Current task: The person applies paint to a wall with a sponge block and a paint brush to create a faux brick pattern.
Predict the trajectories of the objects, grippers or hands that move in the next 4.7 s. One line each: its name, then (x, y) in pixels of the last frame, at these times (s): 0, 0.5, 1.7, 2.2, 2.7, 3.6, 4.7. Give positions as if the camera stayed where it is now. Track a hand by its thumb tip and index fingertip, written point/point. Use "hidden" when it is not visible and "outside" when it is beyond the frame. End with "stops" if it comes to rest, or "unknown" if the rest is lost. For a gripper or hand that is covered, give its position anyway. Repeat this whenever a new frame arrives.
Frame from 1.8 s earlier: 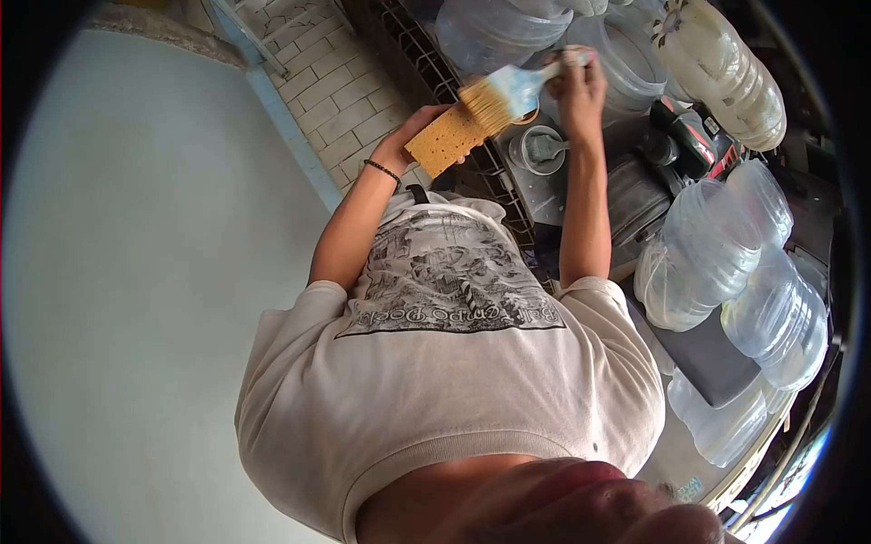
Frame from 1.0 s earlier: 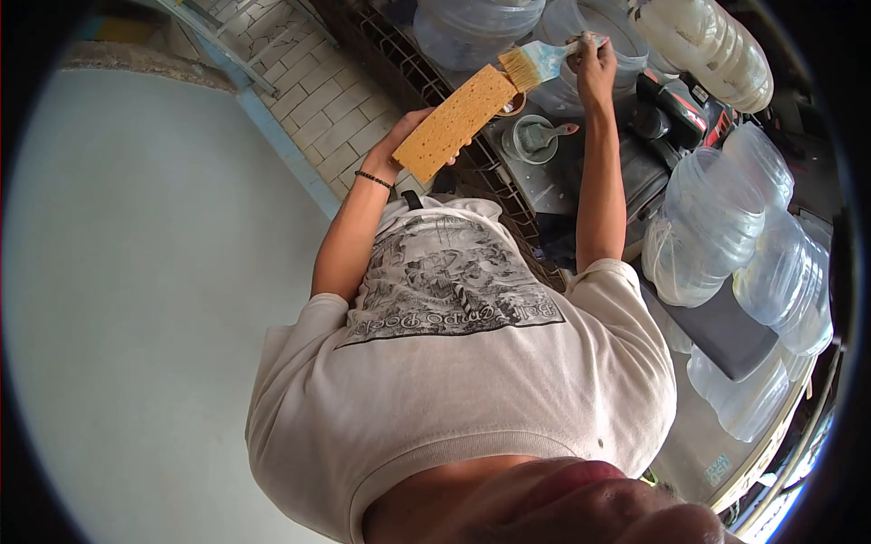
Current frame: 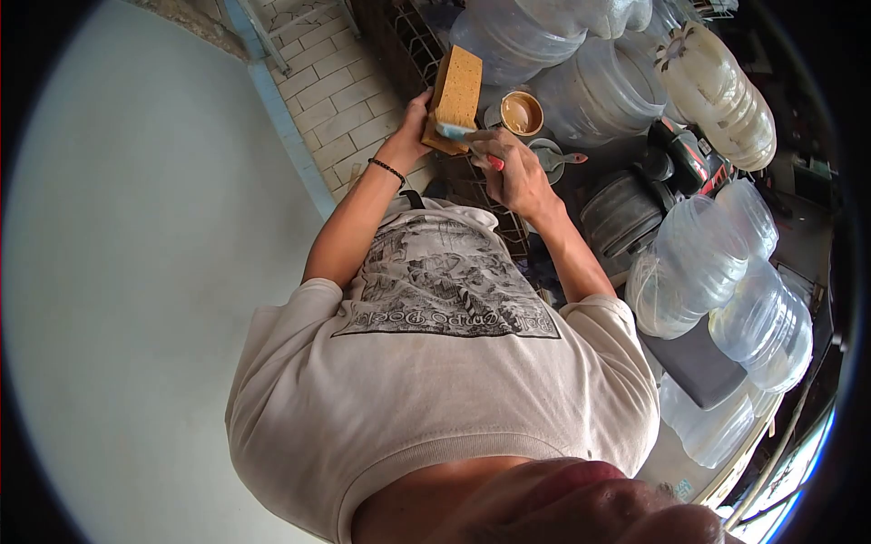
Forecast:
orange sponge block with dark backing: (456, 97) (433, 91) (365, 91) (341, 95) (341, 85) (401, 81) (422, 93)
wide paint brush with light blue ferrule and red-tipped handle: (463, 137) (445, 134) (453, 104) (427, 116) (437, 89) (538, 102) (542, 112)
left hand: (432, 88)/(464, 95) (405, 84)/(438, 86) (334, 102)/(338, 86) (316, 107)/(308, 91) (313, 99)/(305, 84) (370, 85)/(369, 71) (391, 92)/(399, 79)
right hand: (478, 158)/(481, 146) (459, 148)/(470, 135) (470, 85)/(489, 72) (435, 102)/(453, 88) (446, 79)/(468, 65) (551, 98)/(564, 94) (556, 102)/(563, 104)

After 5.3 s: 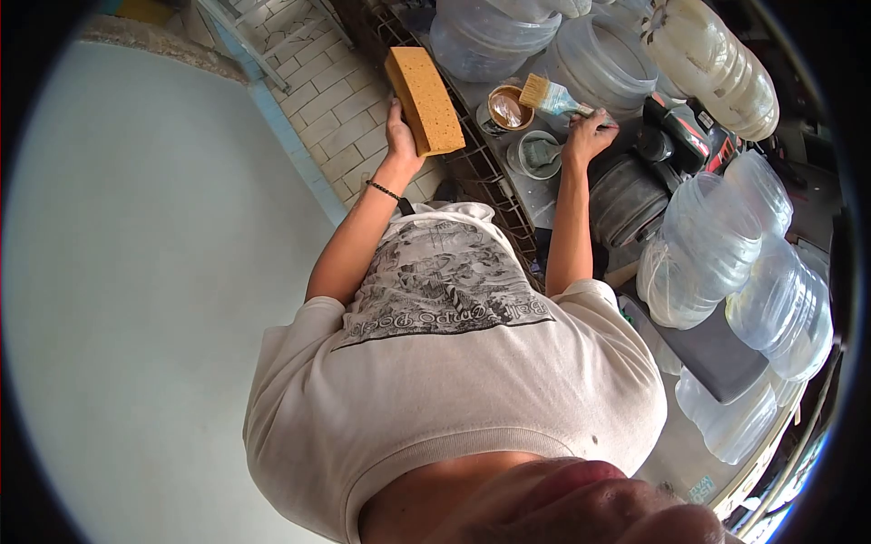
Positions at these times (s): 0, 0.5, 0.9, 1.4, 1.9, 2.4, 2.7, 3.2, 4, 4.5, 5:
orange sponge block with dark backing: (426, 99) (467, 104) (457, 116) (449, 119) (447, 130) (452, 130) (428, 129) (404, 120) (270, 97) (181, 101) hidden
wide paint brush with light blue ferrule and red-tipped handle: (559, 102) (504, 113) (484, 94) (498, 66) (486, 114) (499, 151) (553, 119) (526, 108) hidden hidden hidden
left hand: (395, 99)/(411, 88) (445, 93)/(478, 98) (439, 102)/(467, 107) (428, 103)/(454, 105) (428, 121)/(453, 122) (430, 122)/(453, 122) (409, 124)/(436, 123) (383, 120)/(412, 115) (248, 104)/(260, 89) (158, 115)/(168, 106) unknown
right hand: (600, 108)/(595, 112) (553, 82)/(548, 83) (500, 89)/(507, 77) (515, 44)/(521, 38) (510, 90)/(513, 80) (506, 160)/(515, 150) (566, 133)/(571, 131) (511, 144)/(514, 126) unknown

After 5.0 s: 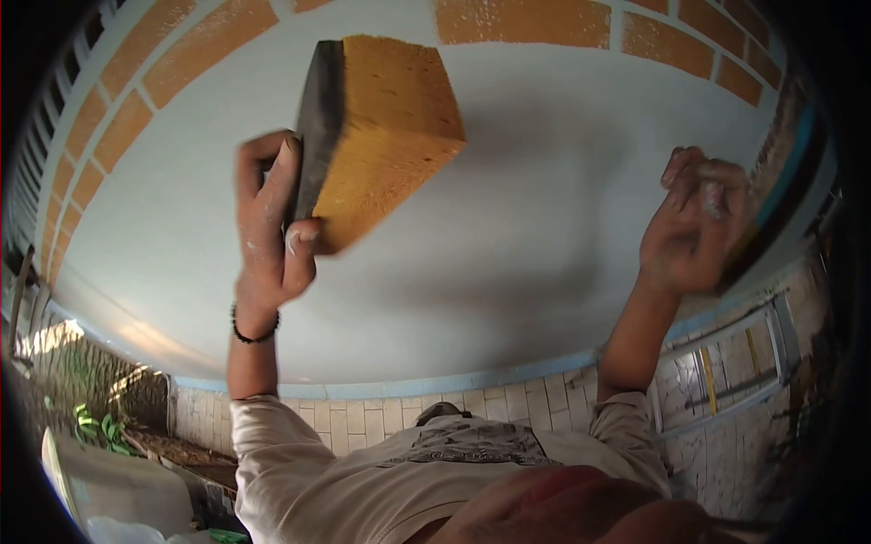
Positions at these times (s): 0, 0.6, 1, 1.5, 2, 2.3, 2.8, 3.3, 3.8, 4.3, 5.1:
orange sponge block with dark backing: (370, 136) (343, 53) (346, 40) (344, 44) (342, 43) (342, 42) (339, 46) (344, 45) (302, 58) stops
left hand: (319, 229)/(303, 135) (299, 101)/(356, 69) (304, 85)/(359, 53) (310, 94)/(358, 57) (311, 93)/(357, 57) (310, 93)/(354, 57) (298, 91)/(351, 59) (303, 79)/(367, 55) (300, 81)/(356, 51) (320, 94)/(313, 59) (332, 114)/(313, 57)
right hand: (708, 192)/(699, 163) (642, 253)/(644, 244) (625, 209)/(629, 199) (616, 197)/(619, 189) (620, 200)/(623, 189) (619, 201)/(621, 192) (615, 204)/(617, 196) (554, 172)/(566, 160) (383, 67)/(364, 45) (385, 61)/(364, 38) (370, 66)/(333, 56)

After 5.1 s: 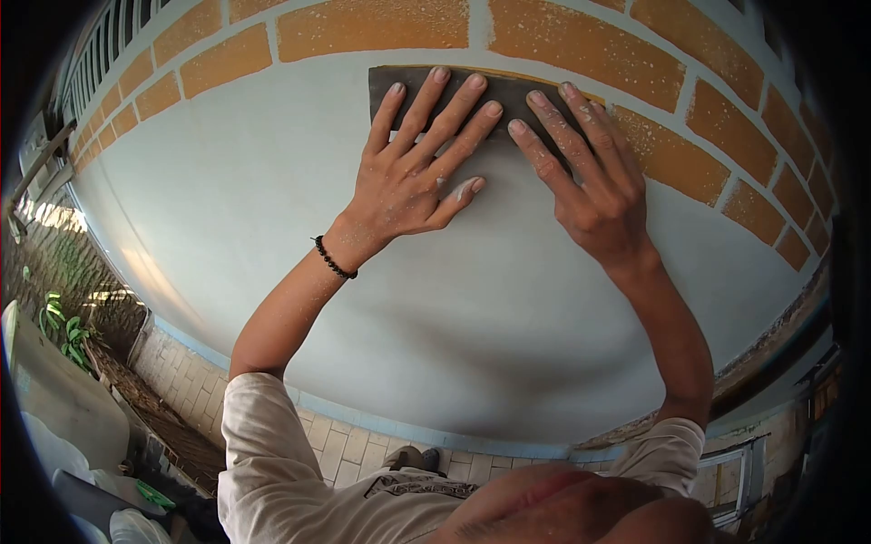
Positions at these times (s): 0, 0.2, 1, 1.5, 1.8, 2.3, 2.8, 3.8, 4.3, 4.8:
left hand: (486, 177)/(495, 110) (479, 190)/(496, 116) (440, 191)/(492, 128) (445, 182)/(492, 126) (443, 175)/(492, 123) (444, 186)/(494, 122) (442, 185)/(494, 117) (397, 133)/(436, 131) (392, 137)/(430, 134) (394, 157)/(432, 134)
right hand: (548, 153)/(524, 126) (550, 168)/(518, 131) (573, 214)/(509, 145) (573, 227)/(513, 140) (570, 227)/(513, 137) (575, 236)/(513, 137) (571, 204)/(515, 133) (571, 155)/(548, 140) (578, 158)/(560, 136) (577, 156)/(559, 134)

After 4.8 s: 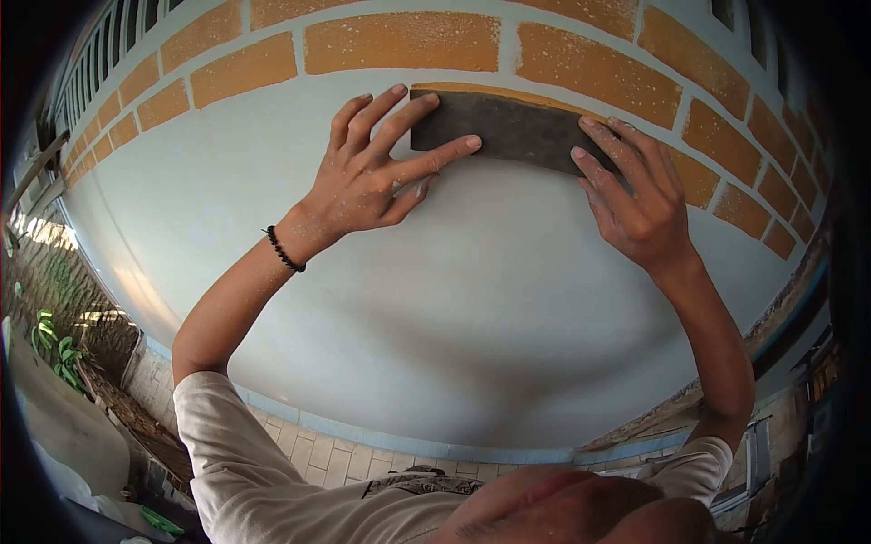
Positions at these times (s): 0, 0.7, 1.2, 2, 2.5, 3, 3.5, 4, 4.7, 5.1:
orange sponge block with dark backing: (517, 128) (512, 128) (516, 132) (372, 222) (289, 135) (314, 119) (316, 120) (314, 121) (317, 121) (309, 121)
left hand: (426, 173)/(469, 153) (428, 164)/(474, 149) (402, 144)/(473, 137) (293, 251)/(311, 250) (239, 169)/(231, 161) (248, 155)/(250, 145) (251, 154)/(250, 149) (252, 154)/(252, 150) (248, 155)/(268, 139) (266, 150)/(264, 146)
right hand: (596, 173)/(583, 155) (593, 179)/(584, 152) (602, 188)/(606, 171) (469, 255)/(496, 240) (354, 173)/(375, 132) (364, 163)/(396, 140) (360, 160)/(401, 144) (361, 159)/(399, 145) (371, 163)/(375, 124) (367, 156)/(373, 121)

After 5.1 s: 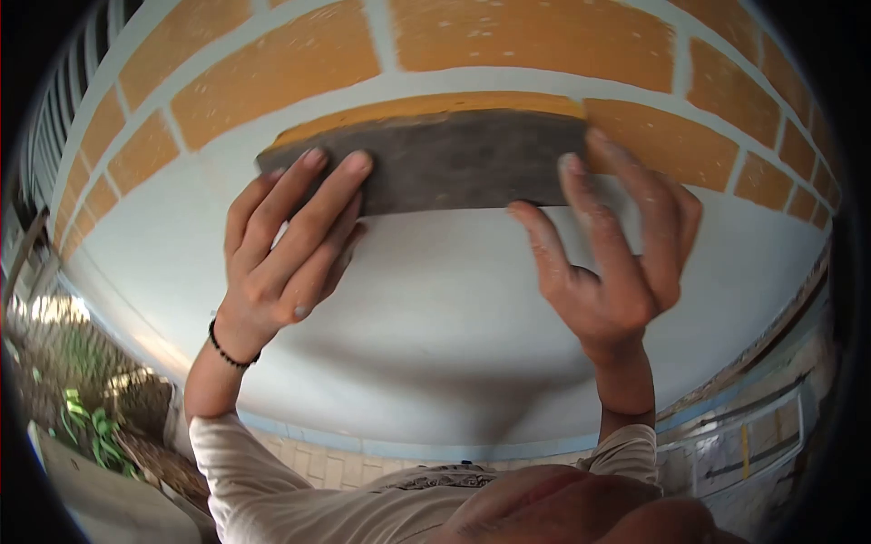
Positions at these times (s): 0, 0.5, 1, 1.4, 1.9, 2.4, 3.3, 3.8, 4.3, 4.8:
orange sponge block with dark backing: (429, 154) (418, 152) (412, 147) (410, 147) (398, 148) (411, 131) (417, 130) (419, 142) (419, 139) (421, 146)
left hand: (340, 207)/(341, 203) (379, 213)/(398, 196) (378, 215)/(384, 208) (368, 216)/(387, 196) (337, 239)/(386, 217) (390, 258)/(465, 206) (382, 261)/(465, 205) (398, 308)/(475, 223) (409, 274)/(471, 201) (402, 318)/(472, 224)
right hand: (533, 210)/(569, 164) (548, 204)/(567, 155) (468, 285)/(411, 232) (504, 275)/(416, 214) (485, 266)/(432, 200) (507, 238)/(484, 205) (519, 244)/(477, 192) (514, 275)/(485, 193) (514, 257)/(474, 180) (517, 277)/(490, 198)

